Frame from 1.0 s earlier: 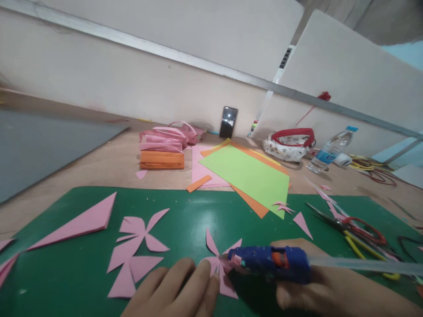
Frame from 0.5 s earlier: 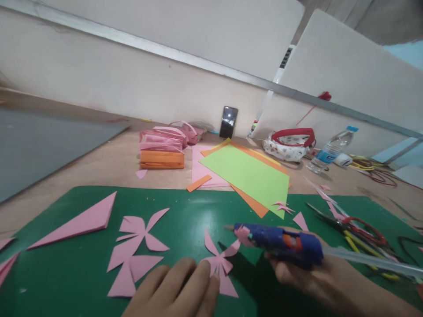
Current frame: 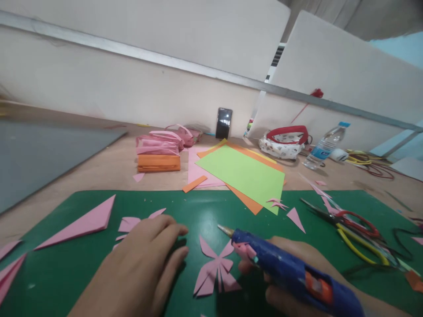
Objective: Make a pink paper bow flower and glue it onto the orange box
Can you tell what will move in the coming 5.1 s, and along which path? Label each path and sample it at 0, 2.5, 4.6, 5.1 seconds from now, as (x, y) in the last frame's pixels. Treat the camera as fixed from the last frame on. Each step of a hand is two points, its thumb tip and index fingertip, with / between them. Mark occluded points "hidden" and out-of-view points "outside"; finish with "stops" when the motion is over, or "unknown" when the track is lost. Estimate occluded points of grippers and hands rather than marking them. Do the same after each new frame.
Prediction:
blue hot glue gun: (291, 273) (310, 254) (395, 244) (395, 244)
pink paper bow cutout: (217, 262) hidden hidden (229, 255)
right hand: (266, 299)/(251, 275) (277, 276)/(268, 267) (234, 244)/(228, 207) (226, 278)/(220, 221)

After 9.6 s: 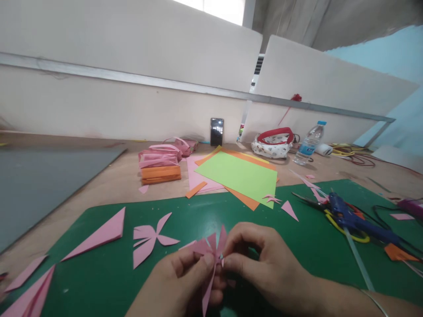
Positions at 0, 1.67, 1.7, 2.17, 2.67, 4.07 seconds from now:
left hand: (224, 251)/(224, 268) (223, 250)/(217, 283) (223, 250)/(217, 283) (218, 250)/(218, 284) (219, 252)/(218, 281) (225, 247)/(223, 262)
right hand: (223, 266)/(223, 265) (226, 257)/(229, 270) (226, 257)/(230, 270) (224, 258)/(224, 241) (226, 268)/(225, 244) (358, 217)/(347, 204)

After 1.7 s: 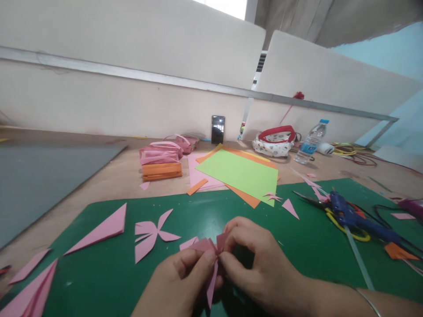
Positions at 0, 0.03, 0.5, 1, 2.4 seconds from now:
left hand: (225, 246)/(218, 278) (225, 246)/(218, 279) (220, 246)/(219, 279) (220, 248)/(219, 276) (226, 243)/(224, 258)
right hand: (227, 253)/(230, 265) (227, 253)/(231, 266) (225, 254)/(225, 238) (227, 264)/(226, 240) (359, 215)/(348, 202)

